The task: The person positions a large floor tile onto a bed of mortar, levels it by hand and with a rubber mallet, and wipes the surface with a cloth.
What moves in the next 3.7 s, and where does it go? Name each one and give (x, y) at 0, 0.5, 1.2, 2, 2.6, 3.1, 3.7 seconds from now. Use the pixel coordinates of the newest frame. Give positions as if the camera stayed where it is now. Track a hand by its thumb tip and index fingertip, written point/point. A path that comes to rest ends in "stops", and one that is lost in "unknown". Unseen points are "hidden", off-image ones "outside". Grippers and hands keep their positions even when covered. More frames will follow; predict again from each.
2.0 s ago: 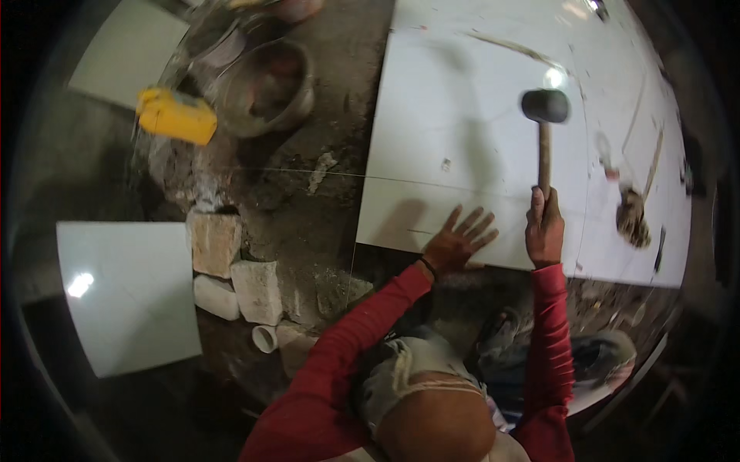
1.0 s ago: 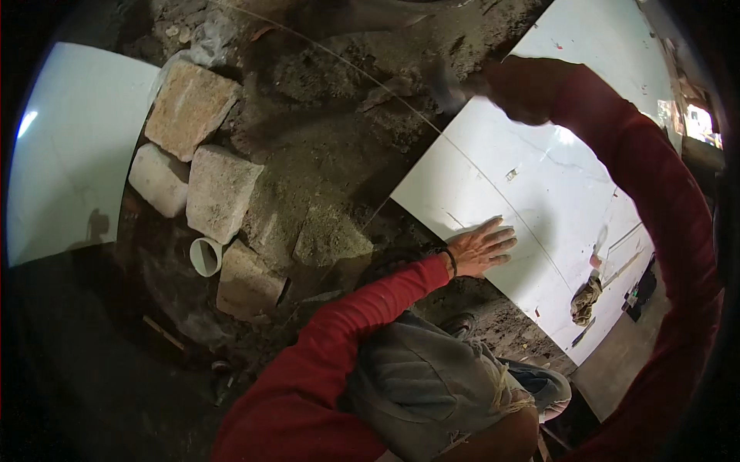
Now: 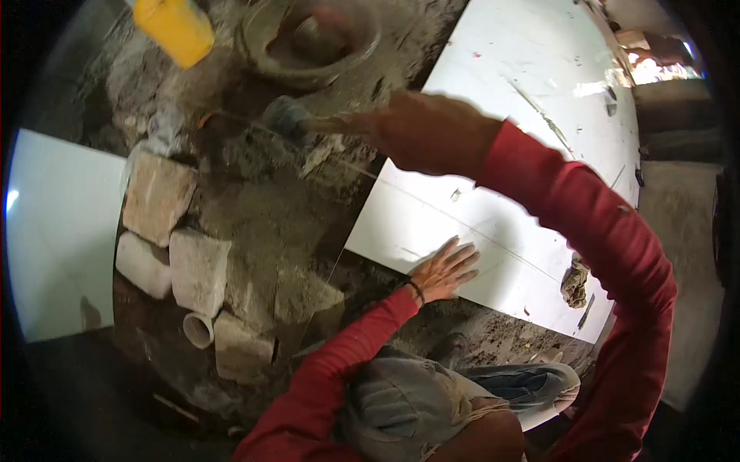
black rubber mallet with wooden handle: (314, 124) (381, 119) (503, 112) (494, 106) (515, 107) (501, 112) (518, 120)
right hand: (391, 151)/(374, 145) (434, 152)/(432, 141) (494, 148)/(498, 156) (488, 147)/(491, 157) (498, 153)/(498, 162) (485, 166)/(492, 171) (491, 151)/(494, 157)

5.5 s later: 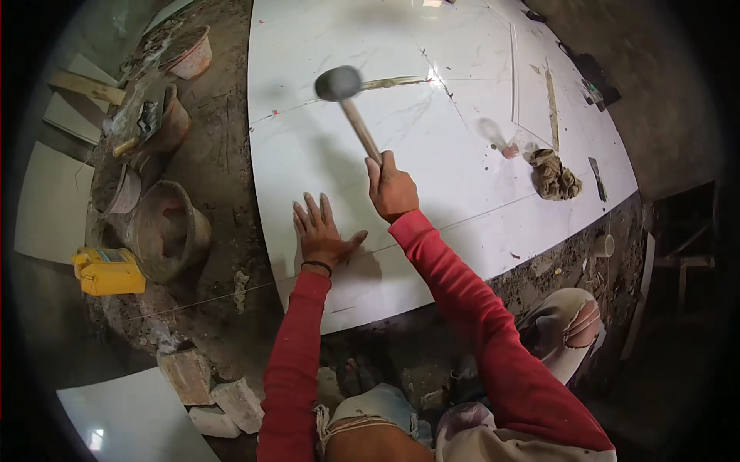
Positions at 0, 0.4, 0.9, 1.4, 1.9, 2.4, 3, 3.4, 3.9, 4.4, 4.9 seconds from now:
black rubber mallet with wooden handle: (350, 110) (403, 142) (442, 118) (425, 125) (452, 130) (450, 148) (513, 232) (549, 327) (512, 356) (509, 348) (511, 332)
left hand: (362, 232)/(321, 194) (376, 225)/(343, 184) (370, 223)/(337, 183) (365, 222)/(332, 184) unknown
right hand: (370, 168)/(384, 169) (410, 173)/(422, 178) (435, 163)/(446, 172) (426, 171)/(437, 180) (443, 181)/(452, 187) (443, 207)/(451, 216) (494, 258)/(496, 262) (572, 323)/(561, 328) (534, 360)/(521, 365) (528, 350)/(515, 355) (532, 345)/(519, 349)

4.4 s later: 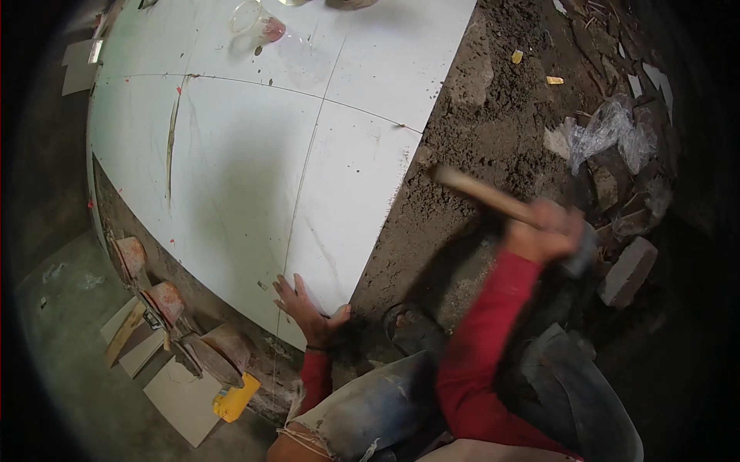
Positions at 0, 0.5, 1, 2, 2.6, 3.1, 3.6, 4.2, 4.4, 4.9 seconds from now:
black rubber mallet with wooden handle: (538, 218) (523, 198) (527, 200) (308, 138) (270, 107) (263, 93) (245, 130) (235, 120) (214, 168) (155, 242)
left hand: (349, 304)/(295, 276) (347, 303)/(296, 275) (347, 305)/(293, 278) (359, 292)/(313, 280) (362, 291)/(317, 276) unknown
right hand: (569, 203)/(552, 224) (569, 194)/(550, 218) (575, 192)/(559, 212) (313, 157)/(318, 137) (272, 120)/(290, 106) (267, 110)/(284, 96) (257, 140)/(269, 122) (251, 138)/(259, 123) (237, 183)/(239, 167) (186, 245)/(184, 231)

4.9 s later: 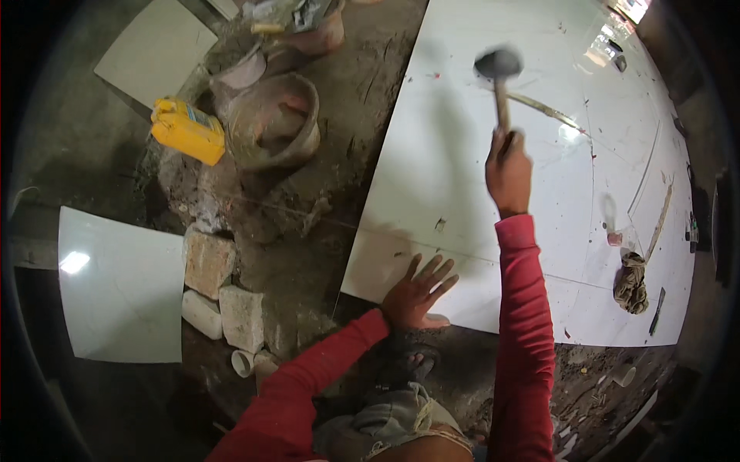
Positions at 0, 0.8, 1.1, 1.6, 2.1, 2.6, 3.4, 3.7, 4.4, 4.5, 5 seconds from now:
black rubber mallet with wooden handle: (501, 89) (542, 78) (507, 84) (437, 191) (454, 178) (447, 177) (566, 262) (520, 314) (523, 319) (529, 308) (551, 284)
right hand: (498, 138)/(511, 138) (516, 132)/(523, 140) (512, 144)/(516, 145) (475, 219)/(484, 218) (463, 226)/(472, 226) (476, 225)/(483, 224) (553, 301)/(563, 287) (513, 346)/(523, 343) (517, 346)/(525, 346) (518, 344)/(527, 344) (538, 320)/(546, 320)

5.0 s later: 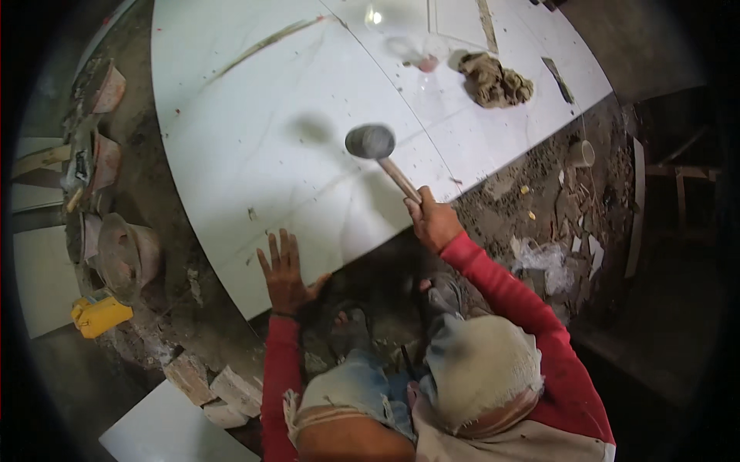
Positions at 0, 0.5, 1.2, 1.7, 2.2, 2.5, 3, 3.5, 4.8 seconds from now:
black rubber mallet with wooden handle: (386, 165) (370, 103) (339, 68) (364, 108) (414, 204) (445, 236) (469, 199) (477, 160) (472, 233)
left hand: (325, 272)/(288, 234) (330, 274)/(292, 237) (329, 274)/(293, 237) (323, 278)/(291, 240) (428, 203)/(429, 164) (437, 219)/(441, 183) (447, 220)/(446, 191) (386, 237)/(371, 195) (376, 241)/(365, 203)
right hand: (405, 203)/(416, 195) (384, 141)/(398, 138) (358, 125)/(375, 128) (387, 167)/(403, 169) (428, 254)/(435, 250) (453, 274)/(458, 270) (469, 242)/(470, 238) (476, 199)/(478, 193) (484, 233)/(490, 228)

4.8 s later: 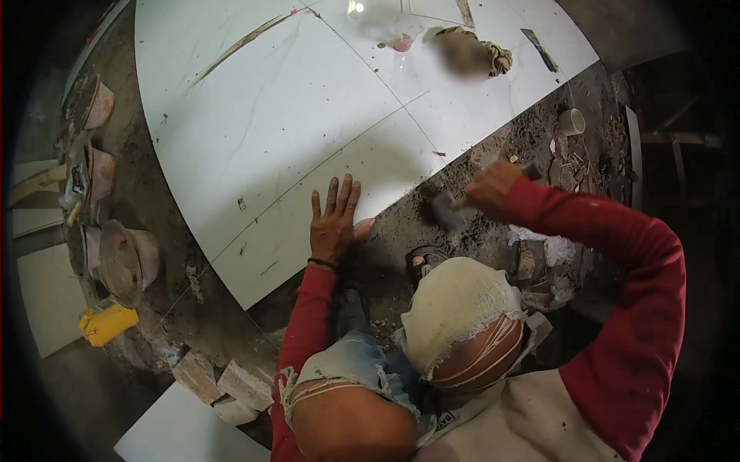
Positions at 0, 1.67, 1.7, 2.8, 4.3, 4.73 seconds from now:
black rubber mallet with wooden handle: (464, 203) (497, 215) (495, 216) hidden hidden hidden
crumpled brown cloth: (473, 54) (473, 54) (473, 54) (344, 79) (296, 22) (206, 90)
left hand: (369, 221)/(354, 183) (427, 192)/(422, 149) (424, 195)/(418, 152) (359, 105)/(343, 87) (247, 163)/(216, 151) (249, 160)/(219, 150)
right hand: (476, 203)/(482, 198) (494, 220)/(508, 214) (496, 203)/(512, 196) (347, 65)/(352, 74) (267, 29)/(273, 7) (202, 102)/(194, 83)

